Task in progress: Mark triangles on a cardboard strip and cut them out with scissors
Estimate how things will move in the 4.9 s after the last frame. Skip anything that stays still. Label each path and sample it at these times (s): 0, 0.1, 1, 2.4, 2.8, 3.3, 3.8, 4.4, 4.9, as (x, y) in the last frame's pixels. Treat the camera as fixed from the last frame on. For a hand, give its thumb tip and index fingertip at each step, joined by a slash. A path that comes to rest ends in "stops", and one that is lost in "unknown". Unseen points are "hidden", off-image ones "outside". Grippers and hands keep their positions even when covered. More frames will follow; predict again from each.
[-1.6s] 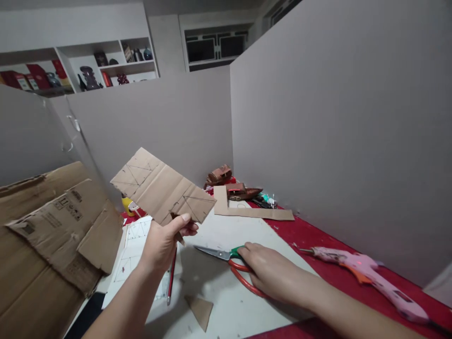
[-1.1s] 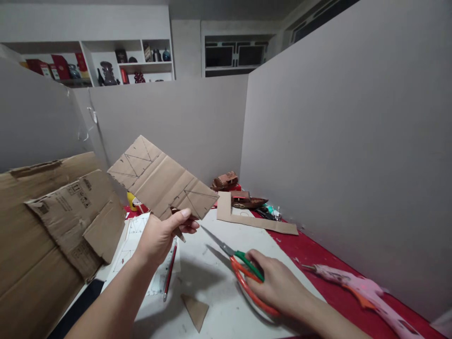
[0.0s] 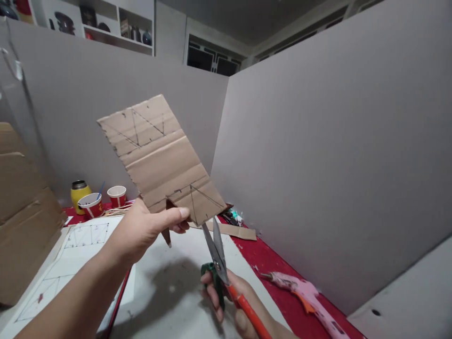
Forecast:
cardboard strip marked with triangles: (161, 165) (165, 169) (174, 174) (175, 174) (174, 172) (166, 172) (169, 175) (172, 177) (174, 178)
left hand: (189, 210)/(185, 221) (194, 214)/(190, 222) (204, 218)/(199, 224) (203, 220)/(199, 224) (202, 219)/(199, 227) (196, 210)/(192, 219) (200, 212)/(195, 219) (201, 211)/(198, 217) (205, 218)/(200, 225)
right hand: (231, 310)/(200, 282) (233, 313)/(201, 283) (234, 311)/(207, 288) (229, 301)/(213, 297) (221, 302)/(213, 300) (216, 300)/(213, 303) (219, 303)/(208, 294) (217, 299)/(214, 307) (221, 295)/(209, 293)

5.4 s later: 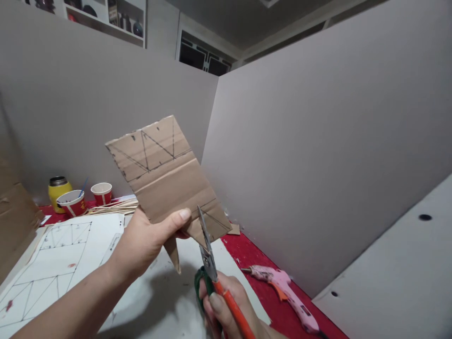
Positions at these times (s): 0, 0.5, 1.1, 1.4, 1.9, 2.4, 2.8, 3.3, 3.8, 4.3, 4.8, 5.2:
cardboard strip marked with triangles: (166, 183) (169, 186) (172, 191) (171, 191) (170, 191) (169, 189) (133, 166) (186, 212) (226, 194) (224, 193) (183, 175) (163, 152)
scissors with orange and green handles: (213, 275) (214, 274) (213, 275) (213, 273) (213, 272) (213, 273) (231, 272) (247, 245) (271, 242) (272, 243) (247, 248) (209, 264)
left hand: (195, 212)/(190, 220) (197, 215)/(192, 219) (195, 218)/(191, 218) (195, 219)/(192, 218) (195, 217)/(194, 220) (195, 218)/(193, 217) (165, 192)/(162, 198) (202, 234)/(200, 223) (227, 257)/(223, 227) (230, 256)/(225, 246) (206, 225)/(198, 231) (189, 210)/(183, 207)
right hand: (206, 293)/(201, 302) (210, 295)/(198, 293) (209, 298)/(197, 293) (210, 295)/(196, 292) (207, 292)/(199, 295) (208, 293)/(200, 295) (224, 294)/(211, 270) (220, 257)/(210, 258) (236, 239)/(227, 253) (235, 240)/(228, 249) (228, 248)/(220, 250) (210, 283)/(199, 277)

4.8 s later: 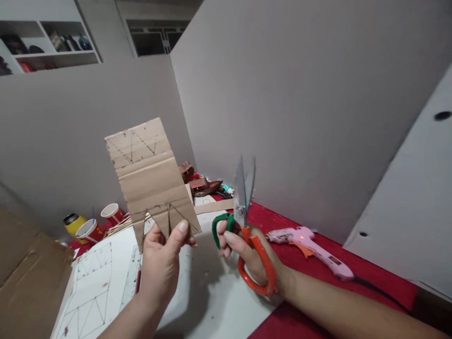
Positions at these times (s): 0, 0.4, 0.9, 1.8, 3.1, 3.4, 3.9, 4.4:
cardboard strip marked with triangles: (150, 182) (118, 171) (131, 171) (141, 177) (143, 177) (142, 175) (142, 174) (147, 178)
scissors with orange and green handles: (242, 226) (211, 253) (213, 253) (213, 254) stops
left hand: (188, 220)/(184, 228) (162, 213)/(158, 213) (172, 214)/(167, 211) (179, 215)/(172, 210) (181, 217)/(173, 212) (181, 217)/(174, 213) (181, 217)/(174, 211) (173, 216)/(174, 212)
right hand: (220, 233)/(218, 236) (209, 273)/(209, 267) (209, 276)/(211, 269) (211, 273)/(208, 271) (211, 270)/(217, 275) (209, 272)/(220, 276) (207, 270)/(222, 275) (206, 273)/(217, 273)

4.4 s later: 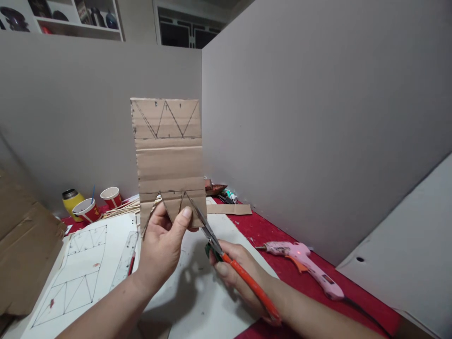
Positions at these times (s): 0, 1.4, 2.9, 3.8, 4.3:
cardboard strip marked with triangles: (169, 163) (173, 170) (170, 180) (171, 181) (130, 164)
left hand: (191, 205)/(190, 201) (192, 209)/(192, 199) (178, 206)/(178, 191) (178, 206)/(179, 195) (146, 180)/(143, 190)
right hand: (215, 266)/(220, 269) (218, 272)/(219, 280) (215, 268)/(224, 277) (221, 272)/(224, 282) (227, 276)/(220, 274)

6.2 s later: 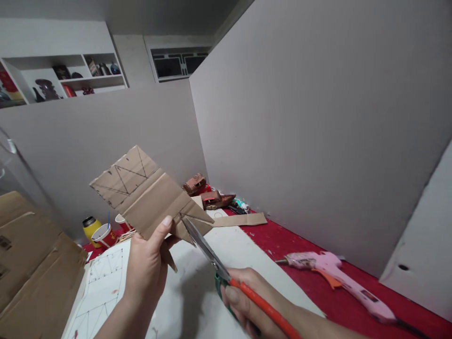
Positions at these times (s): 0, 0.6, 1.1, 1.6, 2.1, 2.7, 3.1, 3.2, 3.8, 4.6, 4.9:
cardboard strip marked with triangles: (150, 198) (144, 196) (142, 198) (151, 204) (160, 209) (157, 211) (159, 216) (158, 216) (177, 201) (155, 289) (145, 302)
scissors with orange and green handles: (225, 276) (230, 274) (228, 278) (227, 276) (230, 275) (230, 280) (229, 278) (229, 279) (241, 246) (243, 293) (245, 301)
left hand: (174, 217)/(165, 221) (174, 221)/(172, 224) (170, 217)/(161, 215) (176, 220)/(173, 228) (181, 221)/(171, 209) (181, 226)/(172, 215) (181, 226)/(177, 228) (181, 227)/(177, 227) (169, 226)/(167, 231) (163, 271)/(156, 271) (159, 279)/(156, 277)
right hand: (224, 289)/(232, 306) (230, 284)/(243, 309) (224, 291)/(239, 308) (225, 292)/(235, 305) (223, 293)/(239, 301) (223, 304)/(241, 307) (224, 306)/(238, 303) (223, 307)/(239, 303) (228, 264)/(257, 266) (249, 325)/(266, 305) (241, 337)/(265, 312)

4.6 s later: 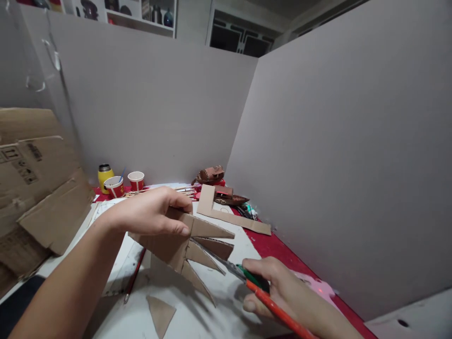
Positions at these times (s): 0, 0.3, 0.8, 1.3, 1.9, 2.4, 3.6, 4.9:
cardboard strip marked with triangles: (177, 243) (166, 250) (170, 248) (170, 250) (169, 221) (190, 230) (231, 277) (248, 203)
scissors with orange and green handles: (242, 276) (242, 283) (244, 281) (246, 283) (241, 256) (234, 259) (281, 284) (281, 284)
left hand: (187, 231)/(180, 229) (183, 236)/(181, 234) (188, 235)/(181, 229) (189, 240)/(181, 229) (182, 204)/(173, 203) (206, 214)/(198, 214) (251, 267)/(231, 258) (241, 218)/(230, 224)
right hand: (241, 301)/(265, 293) (232, 307)/(261, 298) (238, 304)/(257, 293) (239, 304)/(261, 295) (237, 271)/(252, 270) (238, 250)/(234, 242) (263, 260)/(253, 266) (272, 220)/(261, 217)

